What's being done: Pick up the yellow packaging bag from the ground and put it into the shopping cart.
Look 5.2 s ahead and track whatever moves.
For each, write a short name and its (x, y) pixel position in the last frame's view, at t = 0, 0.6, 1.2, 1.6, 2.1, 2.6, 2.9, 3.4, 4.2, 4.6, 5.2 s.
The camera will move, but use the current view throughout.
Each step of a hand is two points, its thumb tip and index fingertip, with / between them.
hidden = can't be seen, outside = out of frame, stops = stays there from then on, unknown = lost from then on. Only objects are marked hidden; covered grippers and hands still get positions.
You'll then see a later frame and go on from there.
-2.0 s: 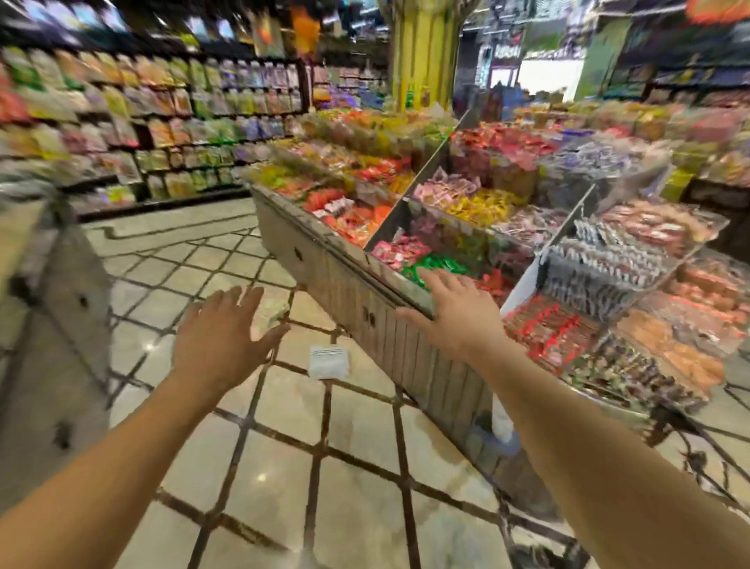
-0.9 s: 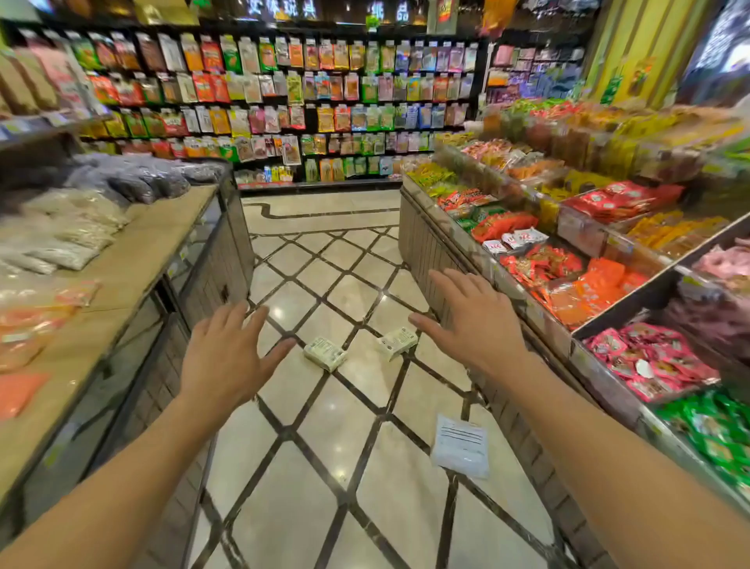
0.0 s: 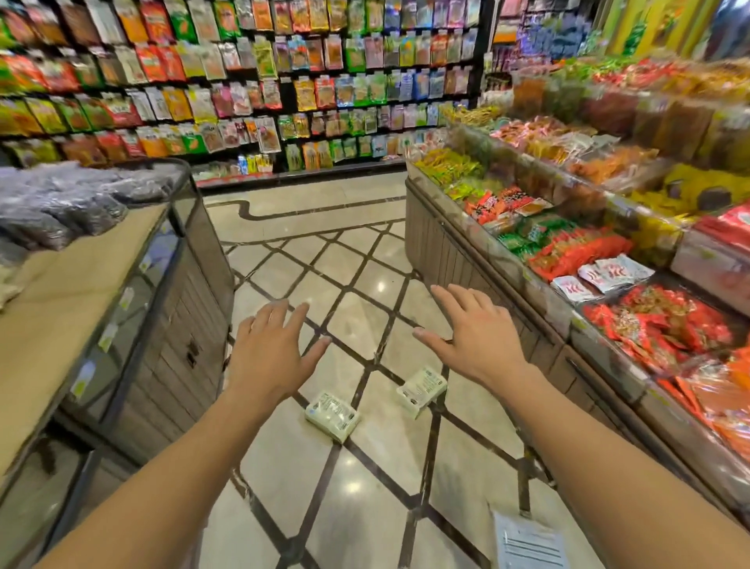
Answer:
pale yellow packaging bag: (333, 415) (333, 415) (333, 415) (333, 415) (330, 414) (357, 403) (356, 412) (358, 408) (367, 241) (408, 130) (568, 95)
pale yellow packaging bag: (422, 389) (422, 389) (422, 389) (422, 389) (422, 390) (399, 395) (403, 402) (395, 399) (412, 244) (469, 144) (712, 163)
left hand: (328, 337)/(301, 310) (351, 255)/(333, 248) (354, 305)/(343, 307) (361, 377)/(350, 374) (361, 409)/(345, 404) (366, 396)/(356, 390) (360, 395)/(333, 396) (364, 390)/(349, 395) (372, 223)/(358, 225) (415, 111)/(405, 120) (589, 78)/(595, 86)
right hand: (415, 328)/(435, 288) (390, 254)/(402, 237) (383, 297)/(392, 297) (397, 367)/(405, 360) (400, 394)/(409, 383) (391, 385)/(400, 379) (392, 386)/(411, 387) (388, 379)/(398, 381) (411, 218)/(414, 225) (465, 106)/(473, 114) (701, 79)/(721, 103)

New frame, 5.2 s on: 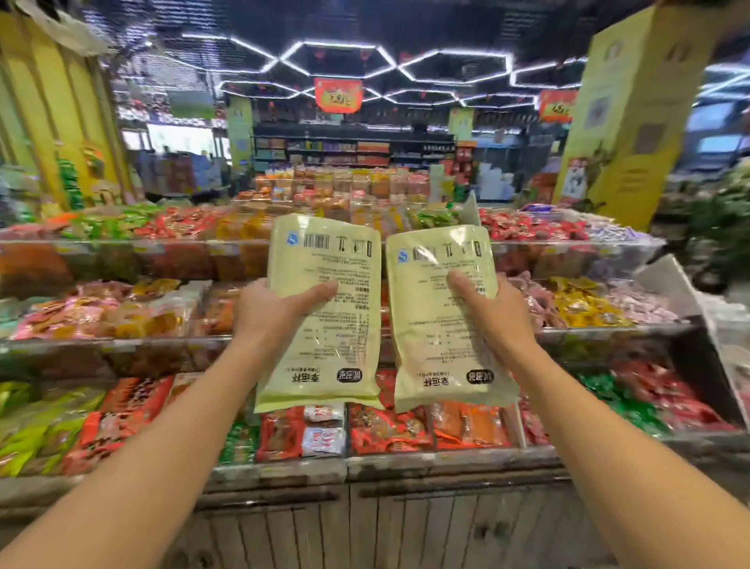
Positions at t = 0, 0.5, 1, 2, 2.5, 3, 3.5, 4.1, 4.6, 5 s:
pale yellow packaging bag: (322, 312) (743, 366) outside outside outside outside outside outside outside outside
pale yellow packaging bag: (448, 317) outside outside outside outside outside outside outside outside outside
left hand: (339, 289)/(314, 286) outside/(732, 331) outside outside outside outside outside outside outside outside
right hand: (452, 274)/(457, 283) outside outside outside outside outside outside outside outside outside

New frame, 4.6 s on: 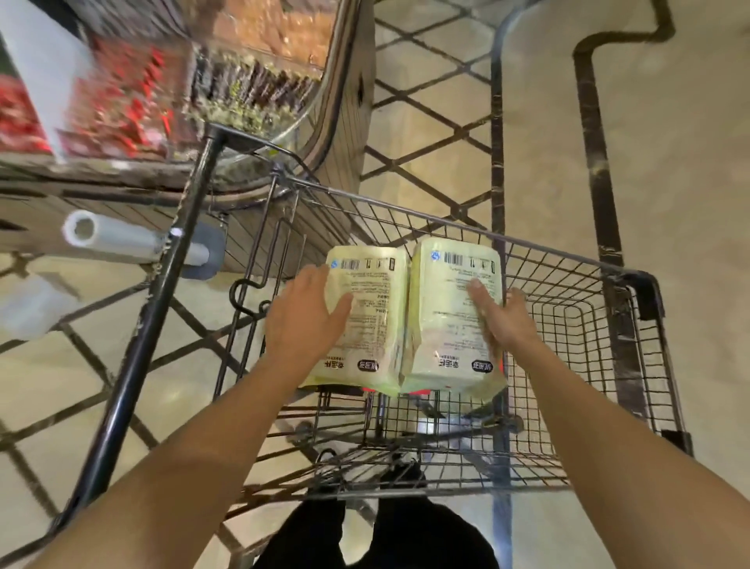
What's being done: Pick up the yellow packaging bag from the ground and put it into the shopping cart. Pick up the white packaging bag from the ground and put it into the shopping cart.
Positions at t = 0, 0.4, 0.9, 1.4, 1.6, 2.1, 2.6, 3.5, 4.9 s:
white packaging bag: (35, 305) (35, 305) (35, 305) (35, 305) (35, 305) (35, 305) (35, 305) (35, 305) outside
left hand: (350, 290)/(330, 272) (310, 269)/(280, 236) outside outside outside outside outside outside outside
right hand: (468, 279)/(501, 290) (440, 262)/(484, 238) outside/(14, 163) outside outside outside outside outside outside

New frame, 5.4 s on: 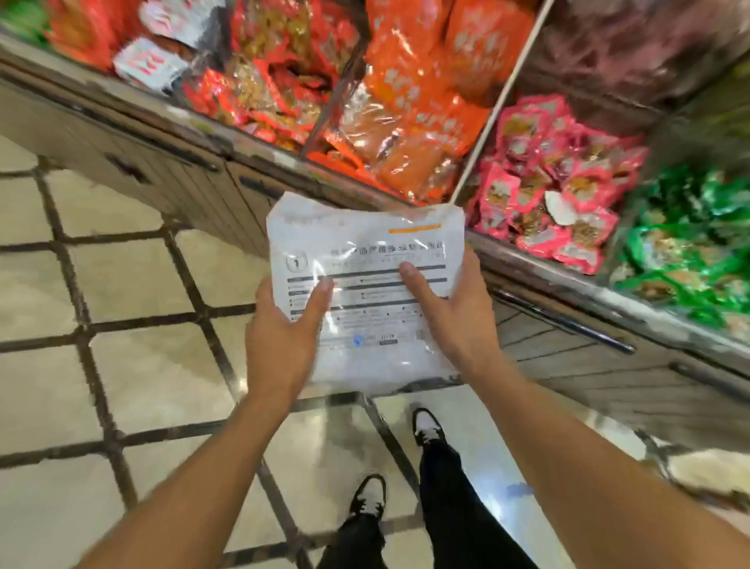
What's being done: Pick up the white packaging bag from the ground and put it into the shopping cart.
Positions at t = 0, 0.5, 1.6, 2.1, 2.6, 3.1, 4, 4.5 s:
white packaging bag: (367, 293) outside hidden hidden hidden hidden outside outside
left hand: (325, 278)/(301, 272) outside unknown

